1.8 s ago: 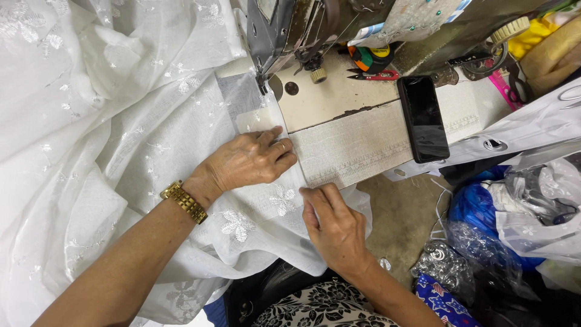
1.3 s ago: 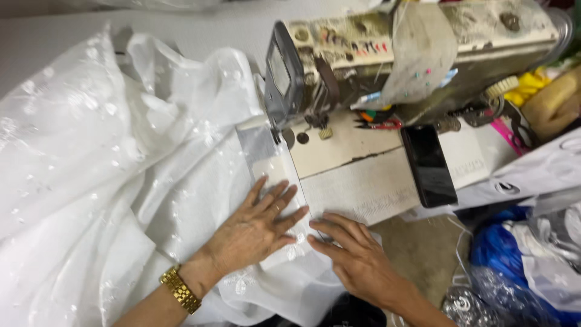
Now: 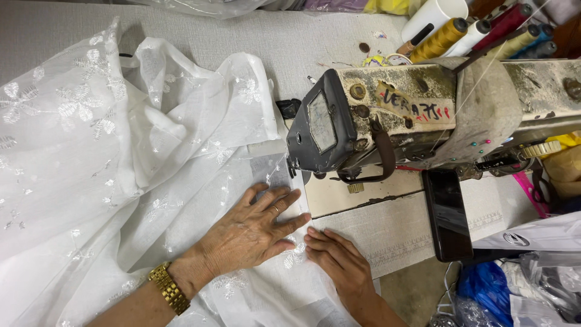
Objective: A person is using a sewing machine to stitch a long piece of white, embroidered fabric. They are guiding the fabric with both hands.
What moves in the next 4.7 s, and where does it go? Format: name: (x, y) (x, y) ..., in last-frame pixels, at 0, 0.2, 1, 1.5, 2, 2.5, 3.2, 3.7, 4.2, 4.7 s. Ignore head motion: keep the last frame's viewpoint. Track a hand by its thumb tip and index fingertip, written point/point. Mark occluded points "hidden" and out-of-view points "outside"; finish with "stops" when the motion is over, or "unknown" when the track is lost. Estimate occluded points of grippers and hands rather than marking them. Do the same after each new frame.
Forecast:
white embroidered fabric: (150, 195) (147, 194) (142, 204) (138, 210) (158, 198) (142, 230) (151, 256) (151, 263) (150, 255) (149, 218)
left hand: (296, 247)/(308, 216) (293, 236)/(304, 205) (264, 217)/(281, 187) (239, 224)/(231, 210) (304, 200)/(308, 197) (329, 250)/(307, 237) (323, 249)/(313, 255) (316, 253)/(302, 248) (307, 251)/(313, 256) (304, 241)/(312, 245)
right hand: (308, 257)/(306, 252) (306, 244)/(302, 239) (301, 213)/(291, 211) (311, 216)/(296, 206) (332, 236)/(342, 208) (316, 311)/(315, 306) (301, 210)/(291, 219) (301, 211)/(293, 218) (294, 206)/(289, 213) (312, 226)/(304, 214)

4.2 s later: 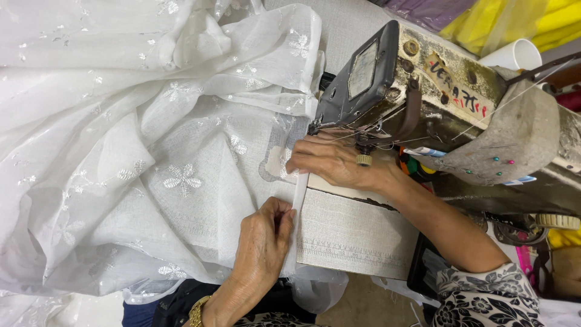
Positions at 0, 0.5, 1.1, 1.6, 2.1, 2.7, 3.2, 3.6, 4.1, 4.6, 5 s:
white embroidered fabric: (154, 141) (169, 106) (174, 100) (181, 97) (184, 90) (179, 91) (179, 93) (173, 93) (189, 97) (187, 95) (183, 94)
left hand: (290, 212)/(293, 219) (292, 199)/(298, 206) (307, 115)/(310, 112) (305, 121)/(311, 117) (305, 185)/(316, 161) (296, 173)/(311, 153) (290, 163)/(301, 147) (284, 152)/(295, 150) (301, 168)/(308, 169) (312, 211)/(319, 211) (313, 205)/(318, 201)
right hand: (297, 165)/(291, 168) (305, 191)/(303, 175) (314, 189)/(305, 186) (306, 189)/(306, 186) (305, 192)/(301, 188) (298, 189)/(297, 179) (308, 170)/(303, 162) (311, 175)/(307, 164) (299, 213)/(321, 192) (318, 215)/(315, 213) (308, 215)/(315, 216)

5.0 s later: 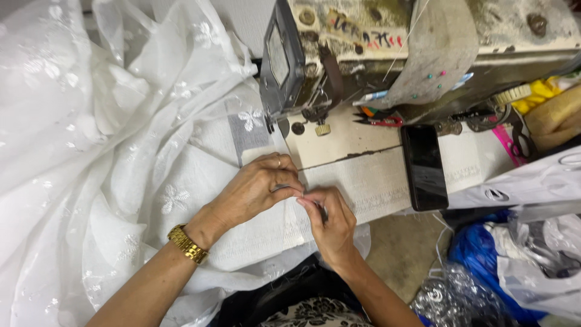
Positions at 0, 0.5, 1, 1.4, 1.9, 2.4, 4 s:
white embroidered fabric: (132, 154) (120, 163) (124, 155) (121, 156) (112, 146) (118, 127) (59, 175)
left hand: (300, 190)/(303, 184) (277, 153)/(282, 159) (272, 163)/(280, 161) (251, 130)/(265, 116) (257, 105)/(257, 98) (263, 80)/(257, 76) (194, 34)/(192, 33)
right hand: (300, 199)/(307, 197) (301, 205)/(306, 198) (300, 202)/(294, 194) (291, 222)/(289, 201) (288, 234)/(288, 203) (281, 214)/(283, 178) (320, 308)/(308, 285)

